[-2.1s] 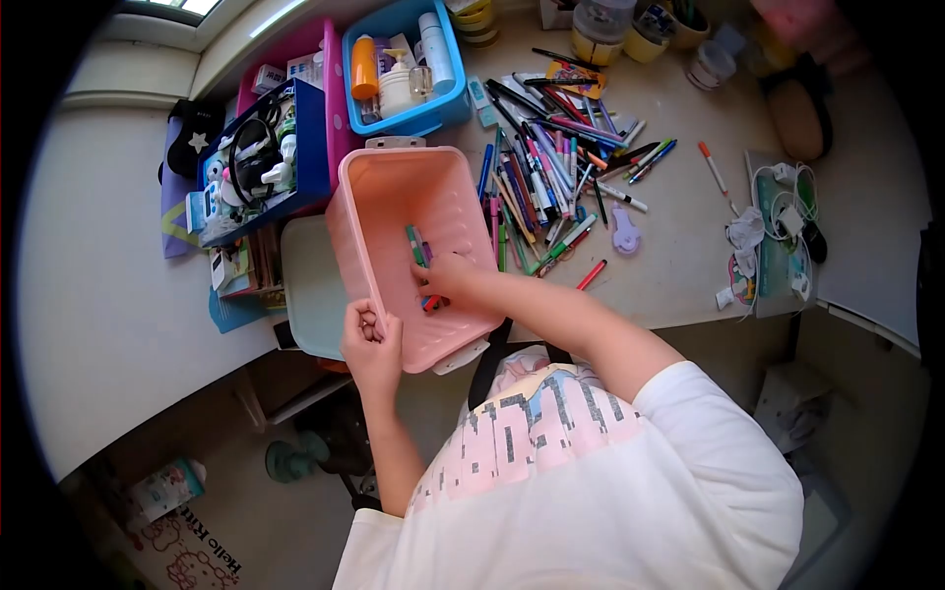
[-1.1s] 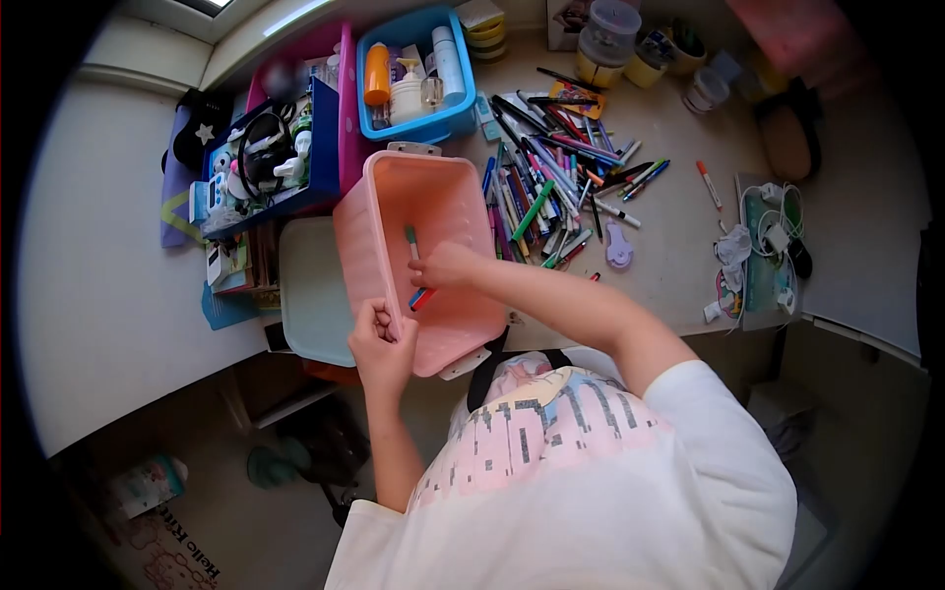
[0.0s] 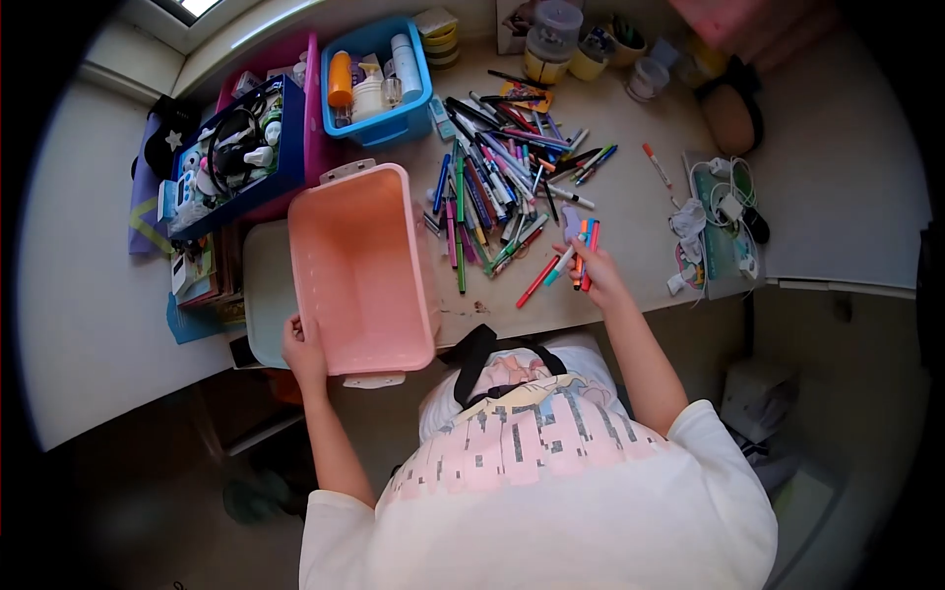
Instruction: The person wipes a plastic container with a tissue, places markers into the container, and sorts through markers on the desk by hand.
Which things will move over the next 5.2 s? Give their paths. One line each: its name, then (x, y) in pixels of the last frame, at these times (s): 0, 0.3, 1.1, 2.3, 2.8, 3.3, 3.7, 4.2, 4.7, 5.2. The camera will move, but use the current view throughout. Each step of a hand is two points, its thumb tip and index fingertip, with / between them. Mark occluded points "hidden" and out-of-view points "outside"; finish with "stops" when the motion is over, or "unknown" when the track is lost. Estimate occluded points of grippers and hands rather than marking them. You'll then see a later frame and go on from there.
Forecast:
bunch of colored markers: (586, 254) (602, 232) (599, 244) (608, 240) (581, 246) (569, 238) (569, 228) (605, 240) (582, 232) (593, 231)
white marker with teal cap: (560, 265) (583, 248) (563, 238) hidden hidden hidden hidden (552, 241) stops
green marker: (459, 189) (459, 189) (459, 189) (567, 208) (571, 213) (561, 207) (561, 200) (595, 220) (577, 217) (583, 212)
left hand: (311, 320)/(306, 315) (491, 287)/(481, 270) (548, 249)/(538, 228) (554, 249)/(555, 239) (573, 241)/(581, 237) (555, 232)/(572, 226) (558, 227)/(572, 218) (595, 249)/(603, 251) (518, 237)/(551, 233) (458, 245)/(447, 243)
right hand: (576, 237)/(568, 243) (588, 220)/(578, 230) (587, 243)/(579, 237) (631, 208)/(578, 215) (582, 233)/(561, 231) (606, 271)/(583, 252) (584, 260)/(583, 228) (597, 223)/(596, 206) (561, 230)/(561, 230) (571, 237)/(573, 235)

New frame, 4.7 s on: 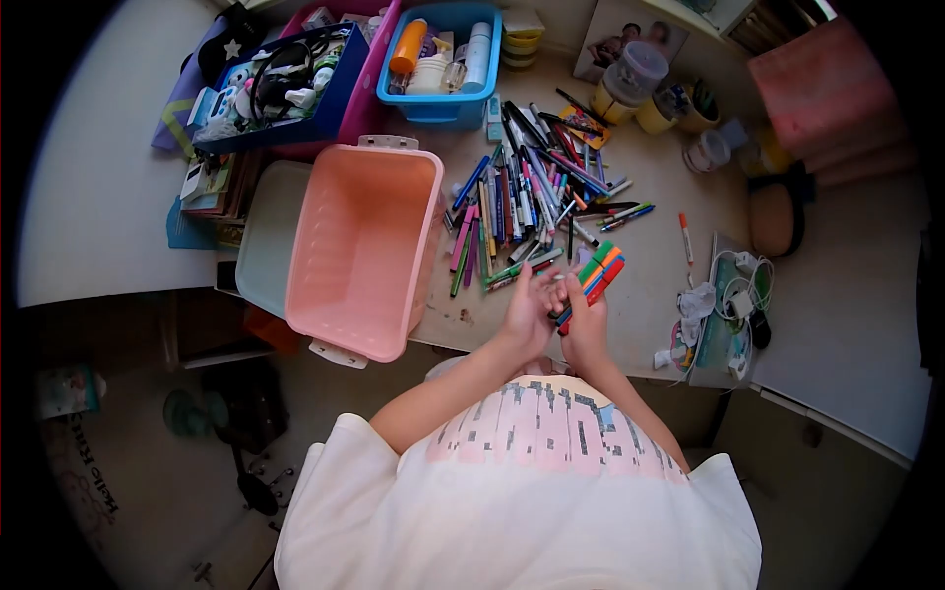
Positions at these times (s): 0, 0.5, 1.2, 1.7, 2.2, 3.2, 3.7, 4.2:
bunch of colored markers: (589, 283) (601, 286) (611, 271) (602, 276) (559, 268) (591, 279) (612, 284) (638, 278)
green marker: (589, 270) (596, 266) (609, 249) (596, 255) hidden hidden hidden hidden
pink marker: (462, 237) (469, 230) (596, 289) (598, 279) (592, 284) (582, 295) (586, 306) (640, 274)
purple marker: (472, 255) (472, 255) (475, 255) (486, 258) (515, 261) (584, 271) (610, 281) hidden
light green marker: (461, 268) (461, 268) (461, 268) (461, 268) (461, 268) (548, 267) (605, 274) (639, 264)
left hand: (526, 265)/(559, 271) (466, 249)/(457, 243) (488, 269)/(470, 262) (481, 273)/(470, 271) (530, 277)/(534, 280) (541, 284)/(531, 272) (537, 254)/(582, 263) (528, 254)/(498, 226)
right hand: (570, 274)/(570, 274) (577, 283)/(580, 282) (596, 256)/(590, 264) (572, 278)/(583, 274) (561, 272)/(565, 260) (570, 271)/(571, 266) (599, 277)/(606, 257) (616, 274)/(621, 284)

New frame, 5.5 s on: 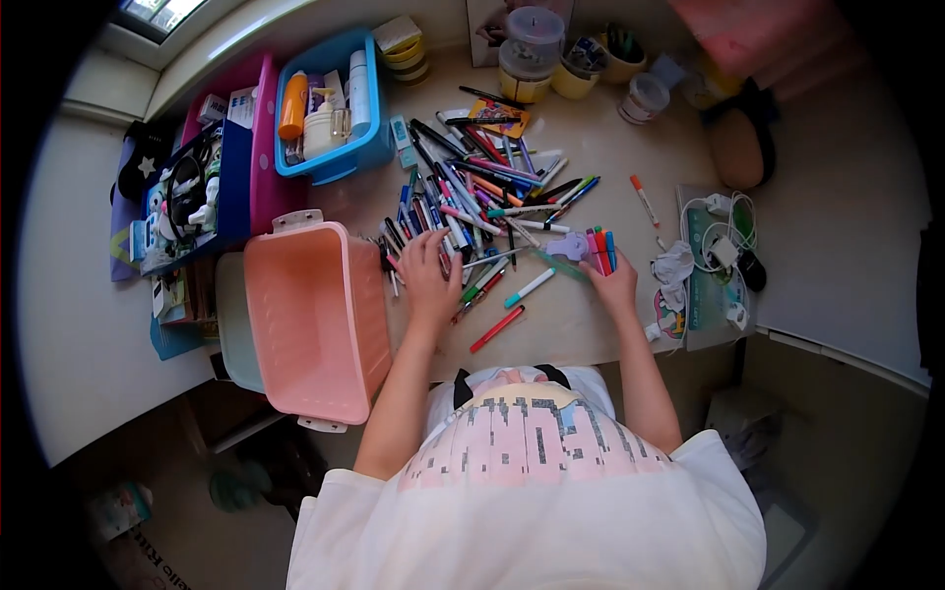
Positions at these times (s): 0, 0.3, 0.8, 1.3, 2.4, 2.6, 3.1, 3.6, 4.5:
bunch of colored markers: (601, 254) (568, 227) (536, 192) (545, 211) (517, 248) (494, 216) (537, 294) (518, 306) (554, 264)
left hand: (456, 253)/(444, 232) (497, 250)/(482, 217) (442, 258)/(424, 238) (476, 268)/(469, 236) (472, 271)/(481, 222) (463, 264)/(463, 219) (478, 291)/(470, 287) (491, 301)/(492, 289) (439, 199)/(426, 202)
right hand: (581, 266)/(598, 253) (554, 236)/(565, 220) (523, 204)/(537, 185) (540, 229)/(548, 208) (510, 263)/(514, 234) (496, 235)/(497, 209) (516, 305)/(525, 303) (505, 331)/(505, 300) (531, 271)/(534, 258)

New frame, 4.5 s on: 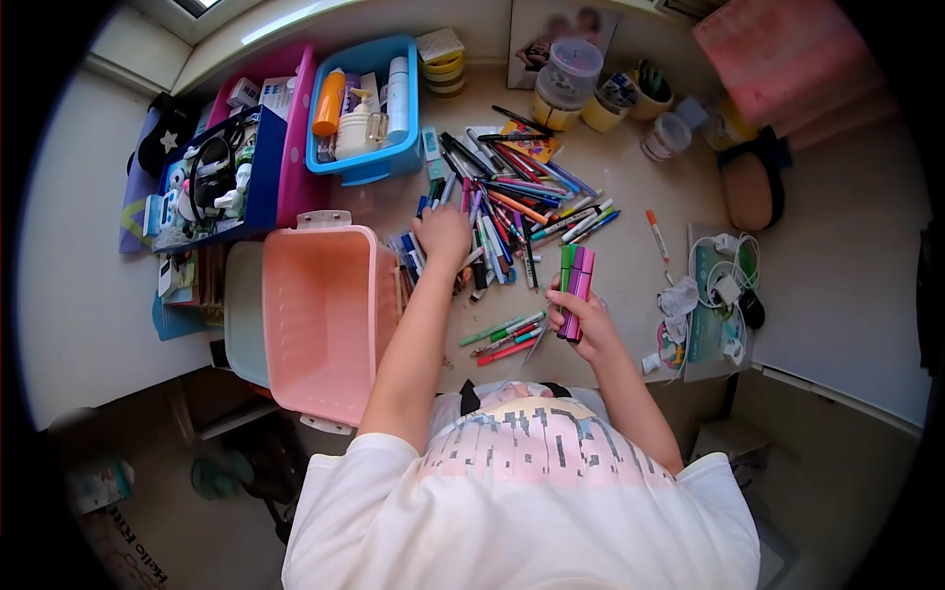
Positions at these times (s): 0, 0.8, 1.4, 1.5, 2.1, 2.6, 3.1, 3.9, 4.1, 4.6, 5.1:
bunch of colored markers: (574, 291) (568, 289) (571, 295) (580, 291) (580, 287) (586, 290) (581, 294) (589, 312) (608, 307) (606, 296) (621, 302)
pink and white pen: hidden hidden hidden hidden (441, 263) (441, 263) (454, 242) (517, 301) (520, 317) stops
pile of assorted pens: (502, 199) (492, 212) (492, 212) (487, 207) (501, 214) (497, 219) (501, 214) (501, 214) (510, 211) (522, 208) (516, 224)
left hand: (464, 215)/(451, 216) (532, 305)/(530, 290) (488, 263)/(463, 246) (458, 254)/(424, 231) (545, 290)/(525, 246) (486, 297)/(463, 271) (474, 265)/(462, 267) (494, 299)/(487, 294) (540, 279)/(544, 244) (533, 214)/(532, 193) (508, 270)/(514, 245)
right hand: (552, 295)/(555, 283) (548, 281)/(539, 274) (547, 298)/(553, 285) (559, 290)/(565, 278) (558, 288)/(562, 277) (570, 284)/(569, 284) (557, 289)/(553, 283) (566, 309)/(563, 299) (588, 302)/(583, 297) (586, 292)/(580, 288) (603, 297)/(598, 295)

